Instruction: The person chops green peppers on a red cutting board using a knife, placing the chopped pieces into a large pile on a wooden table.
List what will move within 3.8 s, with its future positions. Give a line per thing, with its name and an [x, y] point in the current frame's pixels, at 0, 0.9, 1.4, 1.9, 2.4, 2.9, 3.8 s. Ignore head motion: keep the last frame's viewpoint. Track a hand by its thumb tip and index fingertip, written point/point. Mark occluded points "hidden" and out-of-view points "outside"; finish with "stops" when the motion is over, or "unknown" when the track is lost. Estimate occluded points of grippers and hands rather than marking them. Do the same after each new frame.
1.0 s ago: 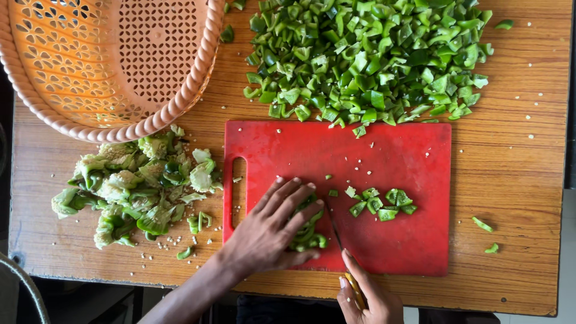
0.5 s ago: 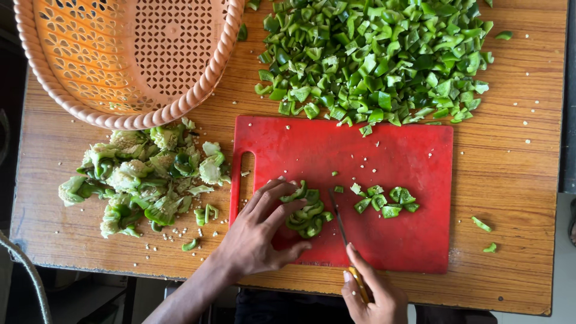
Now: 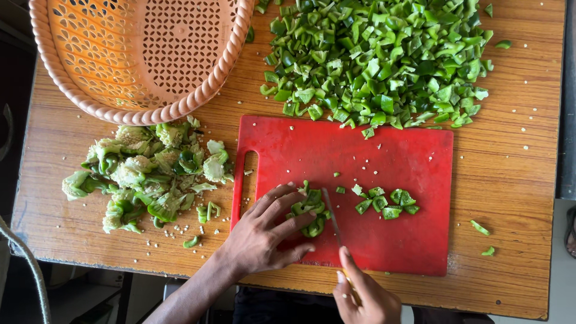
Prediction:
small knife with yellow handle: [340, 243] [327, 244] [340, 247] [330, 249] [324, 246] [344, 254] [322, 254]
left hand: [311, 246]/[312, 215] [315, 242]/[310, 215] [311, 236]/[307, 213] [307, 228]/[304, 212] [305, 245]/[302, 212] [302, 243]/[298, 203] [287, 221]/[288, 204]
right hand: [343, 273]/[346, 248] [342, 277]/[333, 254] [350, 284]/[350, 264] [339, 295]/[335, 275] [334, 280]/[331, 257] [352, 289]/[350, 269] [331, 285]/[324, 263]

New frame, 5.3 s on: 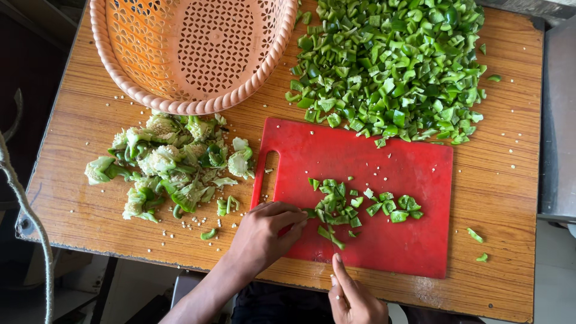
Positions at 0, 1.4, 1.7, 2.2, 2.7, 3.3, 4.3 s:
small knife with yellow handle: [334, 249] [343, 266] [342, 230] [344, 250] [401, 236] [393, 236] [386, 212]
bunch of green pepper slices: [334, 207] [337, 203] [341, 205] [344, 212] [348, 213] [364, 223] [360, 219]
left hand: [302, 224]/[303, 216] [308, 230]/[309, 219] [326, 239]/[320, 199] [338, 247]/[336, 223] [341, 241]/[342, 229] [384, 205]/[400, 187] [376, 189]/[387, 173]
right hand: [337, 281]/[335, 257] [345, 302]/[346, 279] [339, 262]/[344, 236] [347, 280]/[352, 255] [390, 269]/[403, 246] [390, 268]/[401, 243] [382, 245]/[391, 220]

